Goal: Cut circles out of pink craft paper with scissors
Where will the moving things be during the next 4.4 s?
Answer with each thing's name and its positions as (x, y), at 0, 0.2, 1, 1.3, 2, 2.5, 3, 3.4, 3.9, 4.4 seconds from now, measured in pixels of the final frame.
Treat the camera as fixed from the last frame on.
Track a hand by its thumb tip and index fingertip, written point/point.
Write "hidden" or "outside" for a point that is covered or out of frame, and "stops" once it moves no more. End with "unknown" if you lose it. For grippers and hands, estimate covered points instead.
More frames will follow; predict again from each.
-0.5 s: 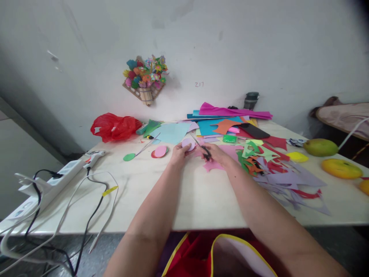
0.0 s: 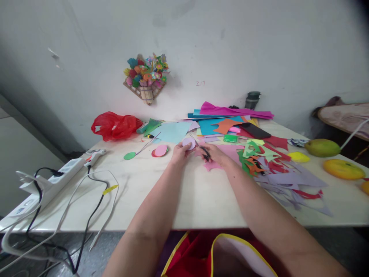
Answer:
right hand: (195, 149)/(199, 152) (195, 150)/(199, 152) (196, 150)/(199, 153) (196, 151)/(199, 153) (197, 150)/(200, 153) (199, 151)/(199, 152) (198, 150)/(200, 152) (200, 150)/(204, 154) stops

